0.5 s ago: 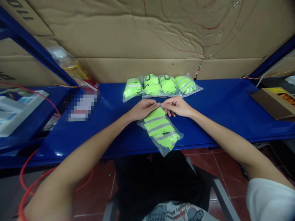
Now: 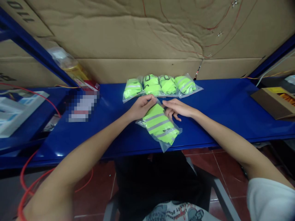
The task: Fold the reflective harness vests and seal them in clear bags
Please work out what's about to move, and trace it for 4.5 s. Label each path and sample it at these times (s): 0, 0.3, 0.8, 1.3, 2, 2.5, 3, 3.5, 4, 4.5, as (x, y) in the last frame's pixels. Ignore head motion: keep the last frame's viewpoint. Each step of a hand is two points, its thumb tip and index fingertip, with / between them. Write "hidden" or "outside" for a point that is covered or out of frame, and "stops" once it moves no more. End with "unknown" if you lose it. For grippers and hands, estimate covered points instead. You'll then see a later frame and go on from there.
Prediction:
bagged neon vest with grey stripes: (159, 125) (160, 119) (169, 68) (172, 79) (171, 75) (180, 77) stops
left hand: (159, 99)/(152, 106) (153, 92)/(151, 99) (132, 79)/(135, 85) (151, 98)/(150, 94) (144, 90)/(143, 88) (142, 90)/(140, 83) (145, 93)/(140, 81) (159, 105)/(156, 87) (160, 104)/(153, 83) unknown
right hand: (160, 104)/(164, 113) (163, 116)/(170, 116) (177, 86)/(174, 73) (172, 91)/(178, 71) (179, 84)/(180, 86) (195, 80)/(192, 82) (165, 99)/(165, 84) (157, 107)/(163, 85) (158, 105)/(165, 81) (160, 103)/(165, 81)

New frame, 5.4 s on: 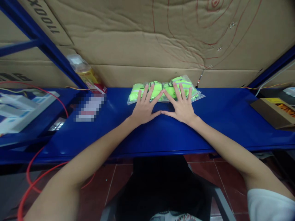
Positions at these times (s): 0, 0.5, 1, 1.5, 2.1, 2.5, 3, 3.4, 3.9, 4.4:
small bagged neon vest: (136, 93) (136, 93) (136, 93) (136, 93) (136, 93) (136, 93) (136, 93) (136, 93) (136, 93) (140, 84)

